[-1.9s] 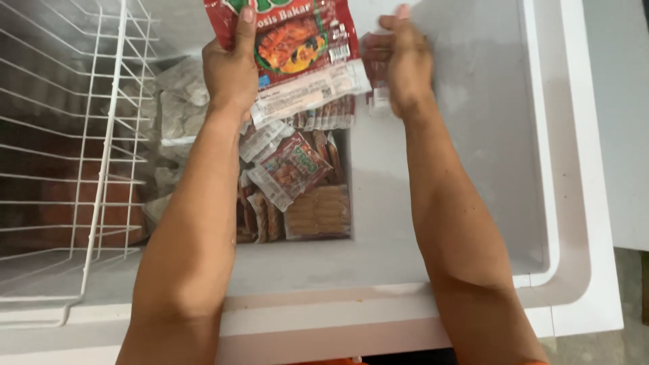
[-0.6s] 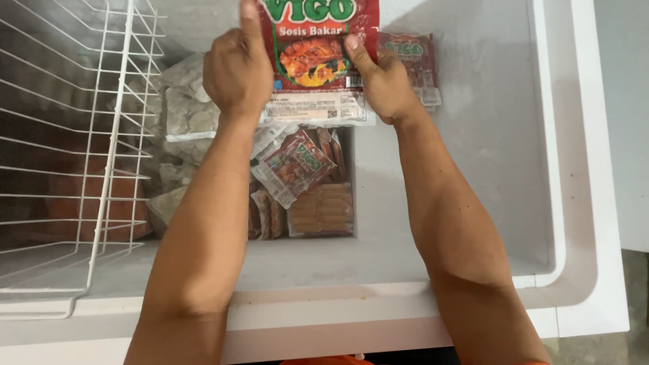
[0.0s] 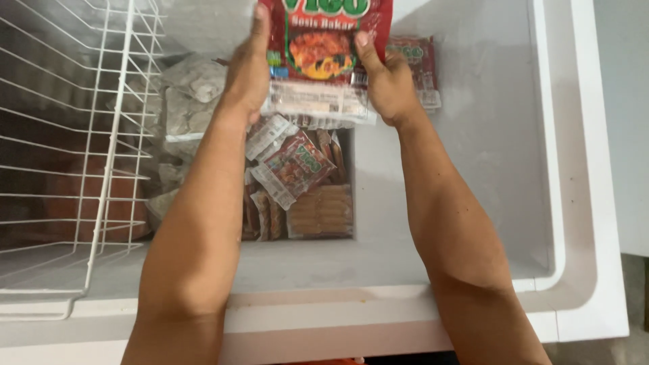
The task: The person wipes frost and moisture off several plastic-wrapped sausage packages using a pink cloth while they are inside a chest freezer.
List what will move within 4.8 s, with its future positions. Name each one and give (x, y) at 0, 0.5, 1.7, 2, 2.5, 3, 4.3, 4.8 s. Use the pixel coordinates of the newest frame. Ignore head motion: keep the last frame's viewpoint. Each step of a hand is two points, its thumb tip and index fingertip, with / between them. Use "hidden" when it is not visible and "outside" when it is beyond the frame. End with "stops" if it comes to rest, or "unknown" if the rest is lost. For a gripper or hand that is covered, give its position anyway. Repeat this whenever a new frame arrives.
red Vigo sausage package: (321, 49) (294, 34) (399, 48) (434, 45) (351, 56) (334, 84) (330, 146) (334, 144)
pink cloth: hidden hidden (330, 43) (329, 46) (328, 51) hidden (304, 71) (300, 67)
left hand: (253, 15)/(280, 27) (237, 5)/(255, 41) (318, 61)/(328, 20) (361, 68)/(374, 21) outside/(366, 5) (293, 9)/(353, 34) (294, 71)/(309, 79) (298, 73)/(304, 73)
right hand: (361, 38)/(347, 59) (365, 31)/(359, 85) (421, 40)/(376, 29) (420, 29)/(375, 19) (382, 23)/(361, 43) (359, 27)/(346, 52) (358, 98)/(365, 100) (363, 97)/(369, 95)

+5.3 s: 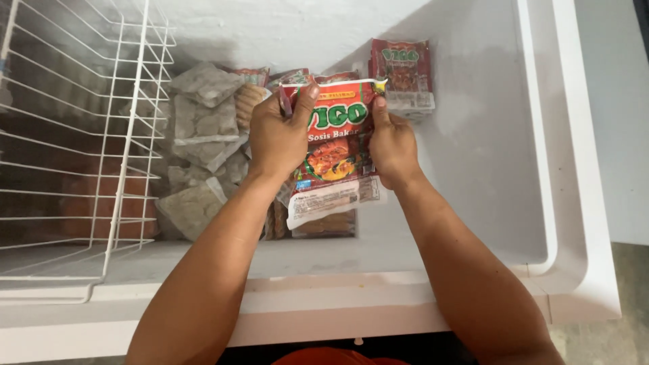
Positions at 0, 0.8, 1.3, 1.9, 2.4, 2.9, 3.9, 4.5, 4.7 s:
red Vigo sausage package: (332, 150) (313, 128) (318, 124) (324, 115) (339, 106) (334, 93) (345, 95) (358, 90) (364, 92)
pink cloth: (285, 101) (256, 86) (239, 77) (356, 100) hidden hidden (346, 112) (354, 119) (313, 124)
left hand: (316, 88)/(311, 111) (256, 56)/(274, 88) (274, 69)/(285, 99) (341, 126)/(343, 77) (281, 94)/(291, 101) (276, 76)/(292, 96) (363, 138)/(362, 92) (348, 142)/(365, 111) (308, 133)/(316, 120)
right hand: (380, 98)/(359, 119) (358, 99)/(357, 123) (377, 101)/(354, 135) (365, 109)/(348, 127) (397, 90)/(369, 113) (399, 85)/(388, 125) (383, 90)/(373, 125) (395, 88)/(374, 107) (407, 84)/(395, 123)

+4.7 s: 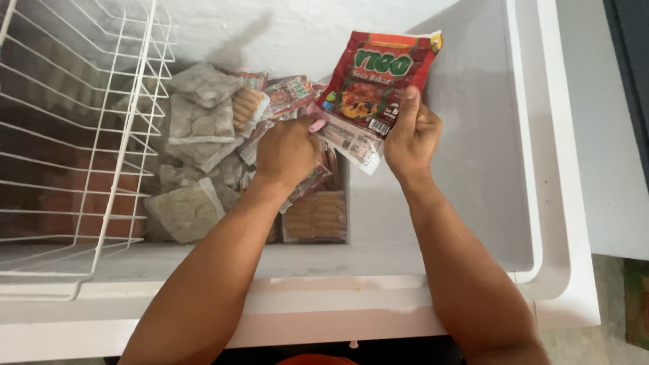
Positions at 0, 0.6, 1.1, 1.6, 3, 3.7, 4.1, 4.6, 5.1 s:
red Vigo sausage package: (369, 96) (350, 107) (355, 106) (350, 98) (349, 101) (351, 100) (352, 95) stops
pink cloth: (317, 126) (295, 169) (302, 163) (299, 152) (298, 160) (302, 156) (303, 154) stops
left hand: (312, 134)/(320, 123) (300, 94)/(302, 133) (305, 92)/(304, 134) (300, 91)/(299, 126) (303, 91)/(301, 126) (304, 87)/(303, 118) (303, 81)/(302, 118) (302, 84)/(300, 117) (302, 83)/(301, 111)
right hand: (412, 91)/(398, 128) (397, 98)/(376, 127) (409, 91)/(403, 132) (400, 90)/(392, 126) (395, 91)/(399, 134) (397, 86)/(396, 129) (400, 83)/(397, 126) (401, 85)/(401, 125) (396, 83)/(395, 123)

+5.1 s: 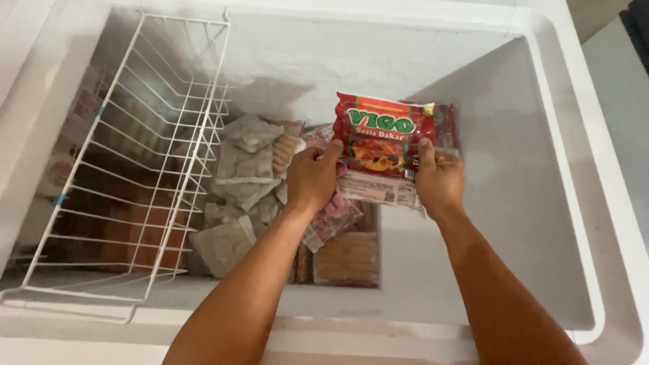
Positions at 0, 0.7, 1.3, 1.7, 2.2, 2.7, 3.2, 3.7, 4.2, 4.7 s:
red Vigo sausage package: (379, 149) (381, 149) (390, 153) (378, 157) (380, 153) (381, 162) (376, 160) (358, 166) (366, 211) (390, 249)
pink cloth: (337, 201) (339, 202) (359, 196) (375, 191) (401, 183) (386, 176) (353, 201) (330, 218) hidden hidden
left hand: (337, 142)/(335, 166) (338, 141)/(336, 166) (349, 149)/(339, 169) (364, 156)/(356, 134) (399, 194)/(404, 153) (371, 185)/(379, 142) (325, 151)/(331, 148) (328, 160)/(329, 173) (348, 207)/(340, 206) (375, 266)/(372, 259)
right hand: (422, 140)/(423, 176) (424, 139)/(427, 176) (431, 140)/(415, 166) (401, 152)/(403, 179) (419, 154)/(403, 175) (405, 159)/(401, 181) (427, 152)/(416, 183) (428, 150)/(440, 147) (392, 166)/(409, 149) (386, 160)/(399, 146)

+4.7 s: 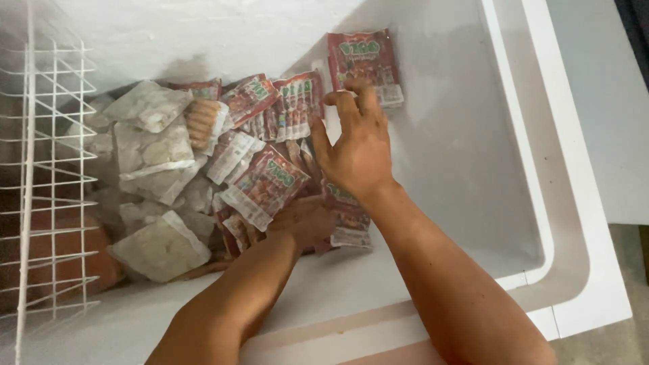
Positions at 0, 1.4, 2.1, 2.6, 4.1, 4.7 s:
red Vigo sausage package: (347, 213) (391, 210) stops
left hand: (335, 231)/(333, 223) (329, 213)/(326, 200) (329, 214)/(324, 198) (326, 213)/(320, 195) (299, 182)/(282, 161) (286, 198)/(273, 171)
right hand: (316, 120)/(329, 100) (309, 159)/(321, 130) (304, 173)/(313, 133) (303, 175)/(312, 135) (303, 172)/(308, 137) (304, 172)/(303, 136)

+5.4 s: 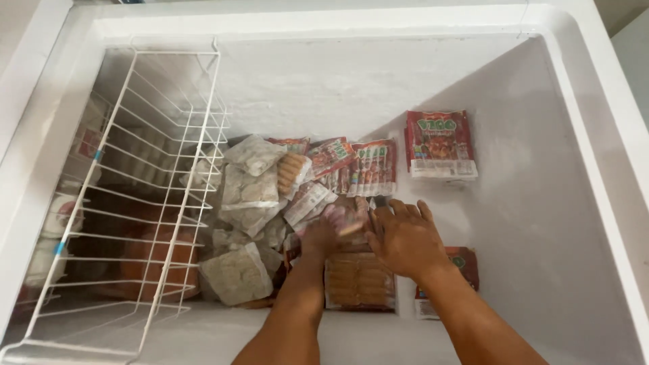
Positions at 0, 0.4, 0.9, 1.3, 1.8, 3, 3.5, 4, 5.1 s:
red Vigo sausage package: (340, 221) (335, 195) (365, 205) (354, 201) (335, 210) (352, 216) (365, 227) (377, 294) (340, 221)
pink cloth: (335, 215) (327, 225) (310, 248) (316, 170) (358, 227) hidden hidden hidden (366, 180)
left hand: (330, 239)/(323, 228) (325, 190)/(311, 198) (312, 186)/(322, 225) (338, 194)/(325, 172) (361, 198)/(361, 207) (292, 172)/(337, 166) (284, 172)/(325, 168) (349, 205)/(361, 230) (312, 177)/(323, 217)
right hand: (371, 235)/(382, 212) (370, 220)/(396, 197) (384, 197)/(384, 198) (372, 213)/(378, 206) (366, 221)/(381, 220) (436, 162)/(378, 169) (416, 201)/(402, 187) (415, 239)/(414, 233) (377, 190)/(384, 176)

